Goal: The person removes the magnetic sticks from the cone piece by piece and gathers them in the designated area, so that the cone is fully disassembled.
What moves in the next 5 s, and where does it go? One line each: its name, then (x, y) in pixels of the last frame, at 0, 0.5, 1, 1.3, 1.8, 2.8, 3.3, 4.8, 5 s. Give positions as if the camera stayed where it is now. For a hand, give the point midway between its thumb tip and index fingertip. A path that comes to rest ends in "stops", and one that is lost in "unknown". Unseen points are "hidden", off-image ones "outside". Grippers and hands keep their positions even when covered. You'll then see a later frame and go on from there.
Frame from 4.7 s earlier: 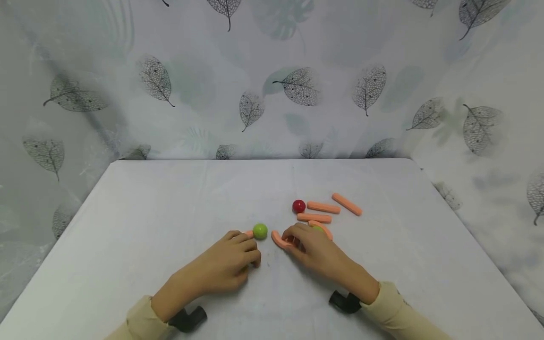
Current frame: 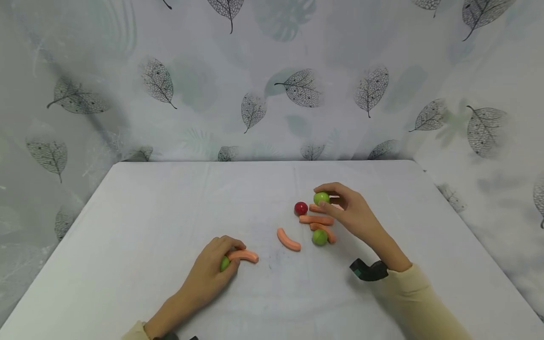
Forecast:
green magnetic ball: (321, 198) (343, 194) (347, 197) (349, 197) (355, 198) stops
right hand: (319, 200) (340, 191) (346, 193) (347, 194) (354, 195) (349, 189) (317, 203) (259, 260) (258, 261)

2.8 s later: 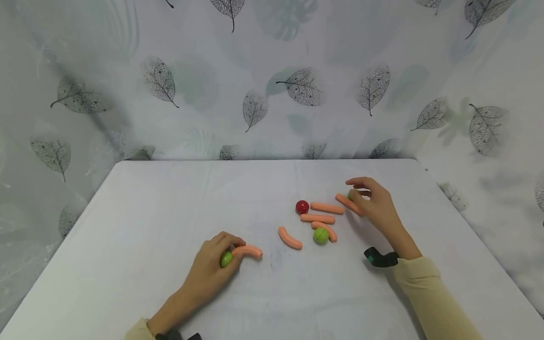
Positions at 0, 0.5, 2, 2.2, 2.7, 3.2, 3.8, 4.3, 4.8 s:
curved orange magnetic stick: (247, 249) (248, 248) (252, 253) (254, 253) (255, 256) (262, 265) (281, 238) (349, 213) (375, 212)
left hand: (247, 252) (246, 251) (249, 255) (250, 256) (252, 260) (252, 264) (254, 263) (252, 260) (248, 259)
right hand: (351, 188) (318, 202) (260, 258) (259, 259) (261, 261) (264, 262) (287, 237) (356, 214) (383, 213)

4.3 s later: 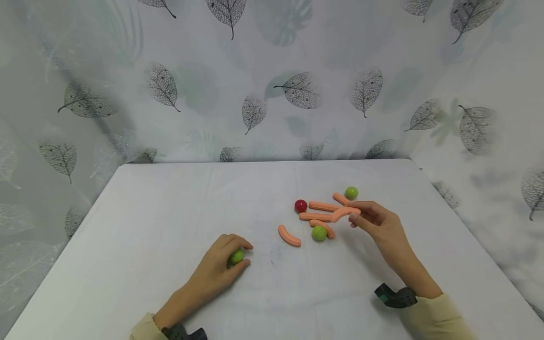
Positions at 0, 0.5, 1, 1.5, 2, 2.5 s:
curved orange magnetic stick: (345, 211) (371, 210) (372, 220) (369, 224) (365, 225) (356, 227)
green magnetic ball: (236, 257) (237, 257) (236, 255) (240, 249) (254, 218) (264, 208)
left hand: (253, 257) (249, 256) (246, 252) (246, 248) (261, 220) (271, 209)
right hand: (352, 211) (378, 210) (379, 218) (375, 223) (369, 225) (362, 227)

